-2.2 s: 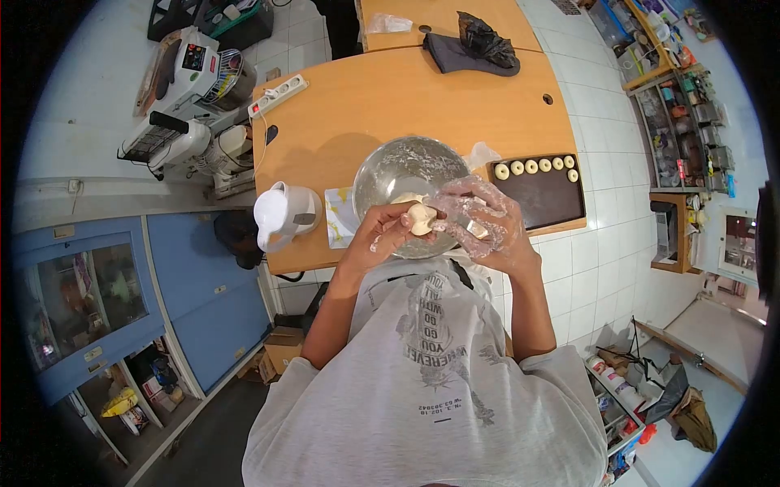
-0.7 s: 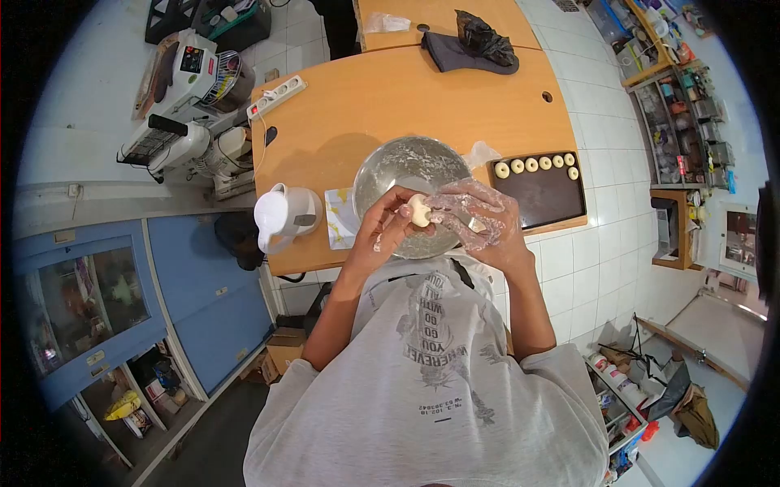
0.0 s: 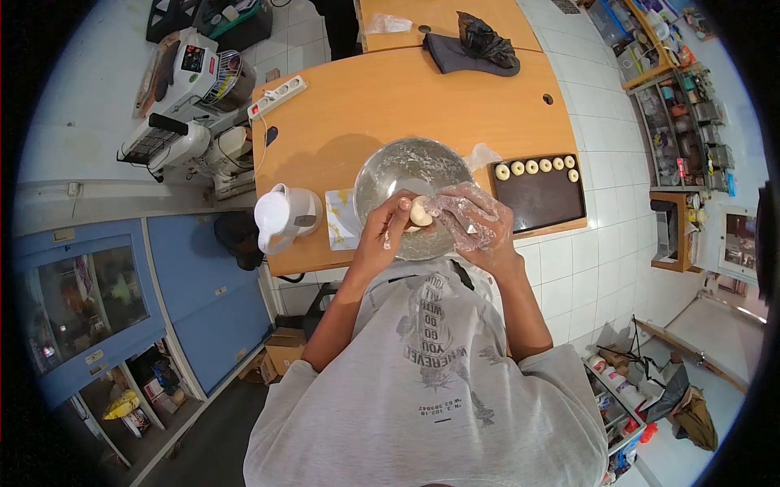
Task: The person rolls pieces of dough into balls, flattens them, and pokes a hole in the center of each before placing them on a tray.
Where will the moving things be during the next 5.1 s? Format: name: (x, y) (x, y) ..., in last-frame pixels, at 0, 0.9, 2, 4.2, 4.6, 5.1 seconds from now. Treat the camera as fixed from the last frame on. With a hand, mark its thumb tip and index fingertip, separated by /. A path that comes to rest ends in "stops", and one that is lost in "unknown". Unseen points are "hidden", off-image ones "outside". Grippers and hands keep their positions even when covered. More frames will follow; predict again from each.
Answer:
left hand: (406, 196)/(428, 203) (395, 196)/(425, 197) (393, 187)/(421, 208) (415, 209)/(424, 187) (392, 172)/(425, 146) (400, 187)/(431, 168)
right hand: (443, 218)/(436, 199) (445, 217)/(434, 199) (430, 226)/(422, 201) (419, 202)/(412, 164) (407, 203)/(397, 168) (412, 203)/(402, 166)

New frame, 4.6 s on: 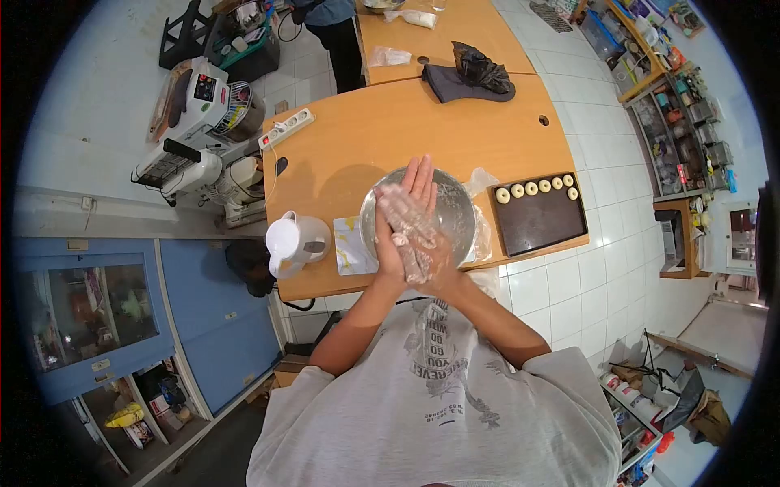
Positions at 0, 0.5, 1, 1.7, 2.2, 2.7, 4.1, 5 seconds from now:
left hand: (391, 196)/(421, 171) (400, 210)/(428, 192) (392, 200)/(415, 169) (394, 198)/(430, 177) (382, 184)/(419, 165) (379, 185)/(418, 164) (389, 190)/(418, 161) (391, 185)/(418, 151)
right hand: (405, 222)/(394, 191) (410, 223)/(399, 190) (401, 235)/(395, 201) (397, 234)/(387, 199) (429, 224)/(425, 193) (407, 243)/(399, 210) (390, 217)/(374, 183) (390, 213)/(382, 176)

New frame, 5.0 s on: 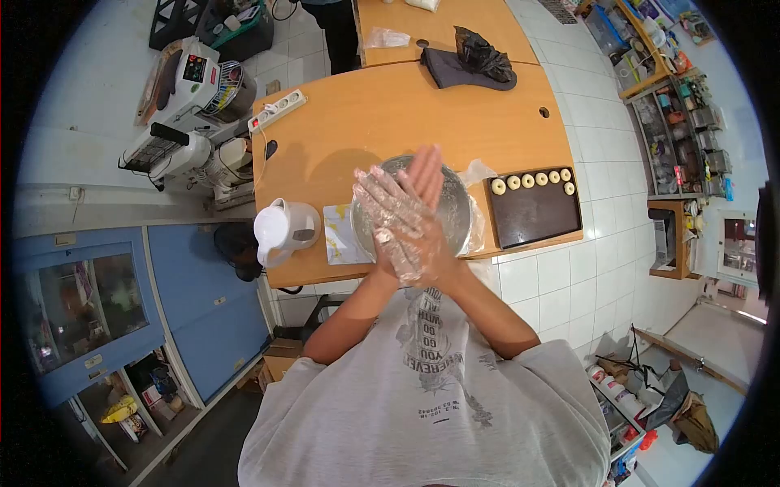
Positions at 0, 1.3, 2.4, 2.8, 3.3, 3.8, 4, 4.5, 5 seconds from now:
left hand: (387, 183)/(417, 146) (395, 216)/(412, 190) (401, 209)/(423, 180) (398, 202)/(426, 171) (400, 218)/(422, 193) (412, 217)/(438, 181) (393, 194)/(421, 174) (409, 210)/(439, 182) (384, 193)/(404, 183)
right hand: (385, 213)/(377, 173) (409, 229)/(395, 198) (395, 236)/(376, 198) (390, 228)/(386, 195) (399, 226)/(379, 188) (394, 233)/(381, 197) (400, 213)/(386, 173) (392, 224)/(380, 187) (388, 234)/(372, 200)

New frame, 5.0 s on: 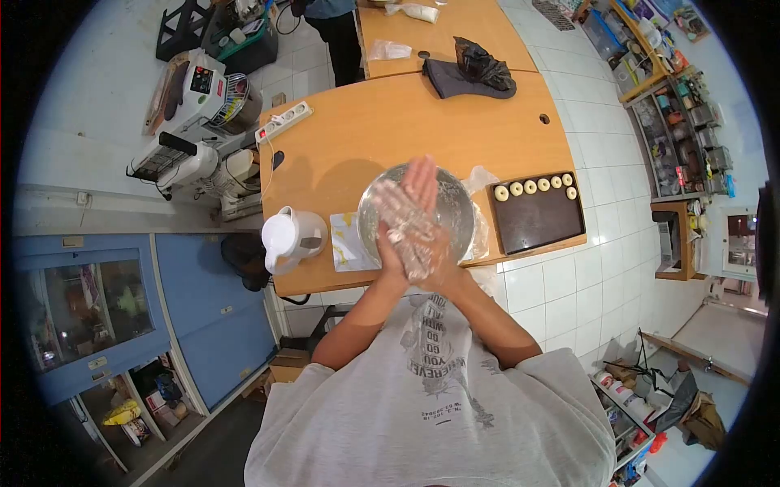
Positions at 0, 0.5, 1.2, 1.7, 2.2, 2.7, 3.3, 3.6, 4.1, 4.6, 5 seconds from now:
small piece of pale dough: hidden hidden hidden (414, 240) (404, 235) (413, 230) (407, 229) (409, 225) (397, 240) (425, 223) (398, 238)
left hand: (388, 199)/(408, 190) (394, 199)/(422, 177) (375, 204)/(396, 171) (408, 205)/(446, 187) (385, 190)/(425, 169) (370, 193)/(413, 172) (374, 193)/(420, 176) (376, 194)/(422, 178) (379, 190)/(427, 179) (360, 194)/(407, 170) (369, 188)/(418, 170)
right hand: (393, 233)/(377, 200) (407, 206)/(399, 171) (394, 232)/(381, 196) (396, 197)/(391, 161) (420, 249)/(415, 216) (422, 248)/(420, 214) (412, 240)/(412, 210) (415, 244)/(418, 207) (411, 245)/(418, 208) (443, 214)/(425, 199) (397, 256)/(399, 224)

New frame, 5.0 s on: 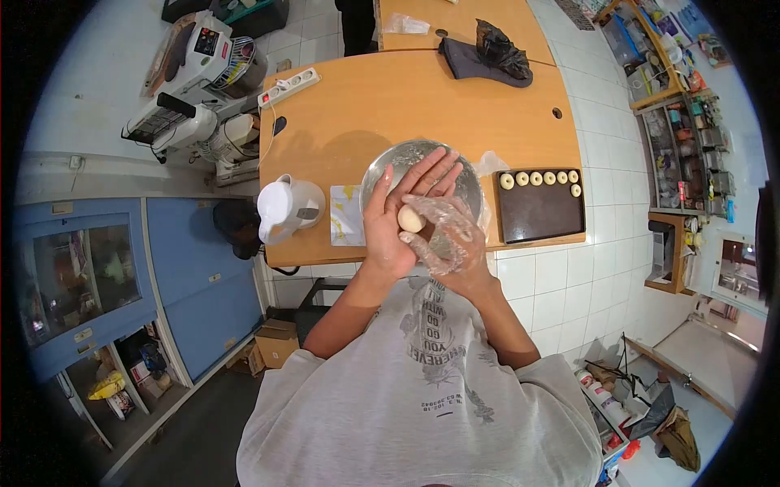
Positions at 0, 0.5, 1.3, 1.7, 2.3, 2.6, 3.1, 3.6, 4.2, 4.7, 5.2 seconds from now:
small piece of pale dough: (411, 218) (412, 212) (409, 217) (408, 219) (415, 220) (418, 216) (421, 211) (421, 201) (421, 197) (429, 206) (425, 206)
left hand: (386, 162)/(438, 148) (383, 154)/(442, 139) (363, 161)/(430, 135) (361, 164)/(428, 140) (375, 163)/(435, 150) (375, 160)/(429, 150) (384, 159)/(428, 155) (409, 191)/(414, 189) (418, 205)/(408, 167) (413, 198)/(416, 183) (404, 188)/(415, 187)
right hand: (408, 236)/(413, 203) (424, 210)/(469, 157) (405, 217)/(427, 176) (408, 217)/(431, 180) (417, 220)/(459, 165) (422, 225)/(426, 191) (425, 216)/(427, 195) (434, 203)/(434, 188) (434, 213)/(442, 178) (442, 196)/(438, 188) (437, 200)/(435, 188)

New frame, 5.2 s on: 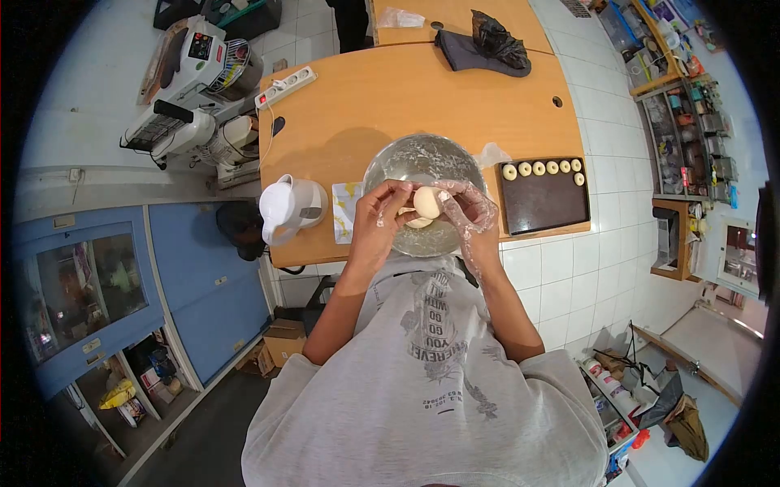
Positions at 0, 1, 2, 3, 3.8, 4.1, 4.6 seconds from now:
small piece of pale dough: (428, 202) (428, 198) (443, 203) (454, 209) (448, 209) (451, 199) (449, 194)
left hand: (405, 184)/(416, 183) (420, 201)/(420, 179) (438, 208)/(437, 191) (453, 219)/(443, 183) (443, 216)/(432, 181) (446, 207)/(441, 175) (447, 201)/(440, 177)
right hand: (439, 195)/(437, 183) (429, 203)/(433, 175) (445, 210)/(446, 178) (460, 212)/(453, 187) (454, 211)/(444, 190) (453, 206)/(444, 183) (455, 199)/(450, 172)

